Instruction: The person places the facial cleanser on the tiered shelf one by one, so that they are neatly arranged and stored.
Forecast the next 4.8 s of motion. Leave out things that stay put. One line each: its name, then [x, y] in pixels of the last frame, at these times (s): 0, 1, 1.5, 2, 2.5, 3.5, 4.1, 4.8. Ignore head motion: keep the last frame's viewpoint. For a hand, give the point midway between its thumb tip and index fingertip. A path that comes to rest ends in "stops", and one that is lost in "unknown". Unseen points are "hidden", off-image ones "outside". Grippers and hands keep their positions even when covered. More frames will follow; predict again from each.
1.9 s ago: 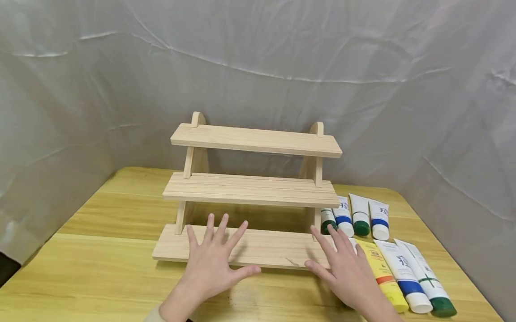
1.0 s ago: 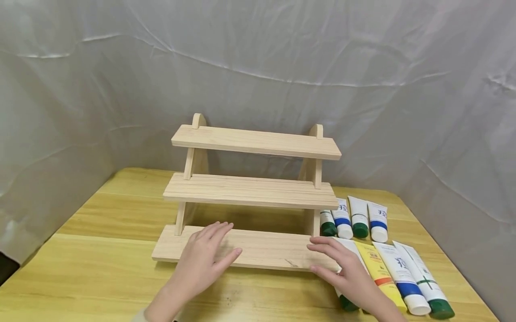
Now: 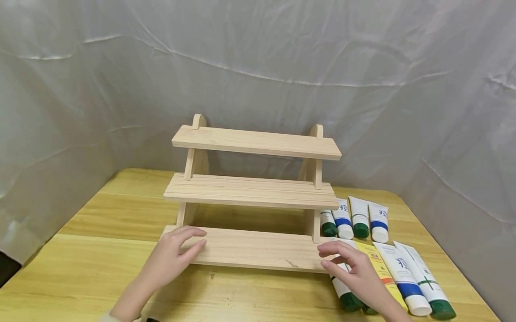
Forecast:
left hand: [207, 239] [181, 243] [173, 242] stops
right hand: [320, 254] [341, 254] [358, 255] [376, 256] [397, 257] [421, 269] [420, 274] [416, 272]

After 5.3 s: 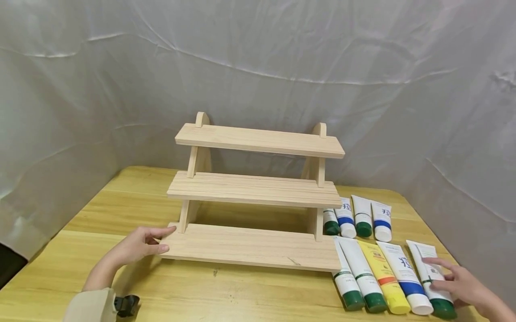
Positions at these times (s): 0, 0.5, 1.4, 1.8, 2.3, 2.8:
white tube with green cap: hidden hidden [420, 228] [402, 218] [379, 205] [353, 194]

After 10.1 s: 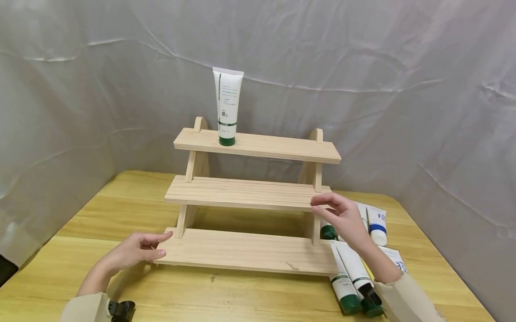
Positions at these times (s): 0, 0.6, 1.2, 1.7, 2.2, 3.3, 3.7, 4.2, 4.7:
white tube with blue band: [399, 267] [399, 267] [399, 267] [399, 267] [399, 267] [399, 267] [402, 282] [402, 279] [404, 262]
right hand: [314, 204] [347, 218] [371, 239] [386, 254] [395, 262] [396, 271] [394, 272] [399, 271] [396, 249]

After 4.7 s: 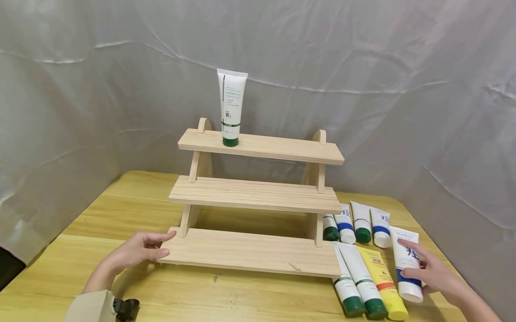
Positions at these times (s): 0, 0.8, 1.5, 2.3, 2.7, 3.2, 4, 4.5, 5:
white tube with blue band: [407, 263] [392, 219] [369, 189] [334, 150] [318, 135] [308, 122] [286, 115] [282, 113] [271, 112]
right hand: [400, 251] [391, 220] [369, 189] [333, 153] [317, 137] [305, 124] [288, 133] [282, 137] [271, 146]

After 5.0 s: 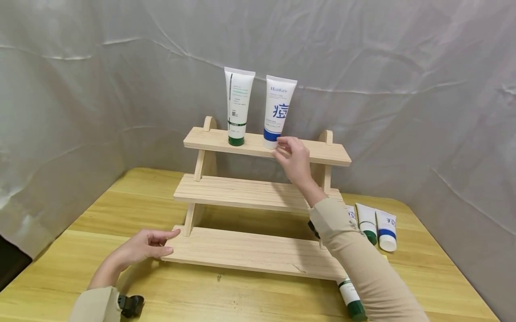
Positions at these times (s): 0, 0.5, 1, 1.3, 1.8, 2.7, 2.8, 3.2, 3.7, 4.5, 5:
right hand: [277, 146] [282, 153] [294, 164] [302, 175] [323, 193] [365, 227] [369, 231] [380, 247] [388, 263] [394, 282] [387, 280]

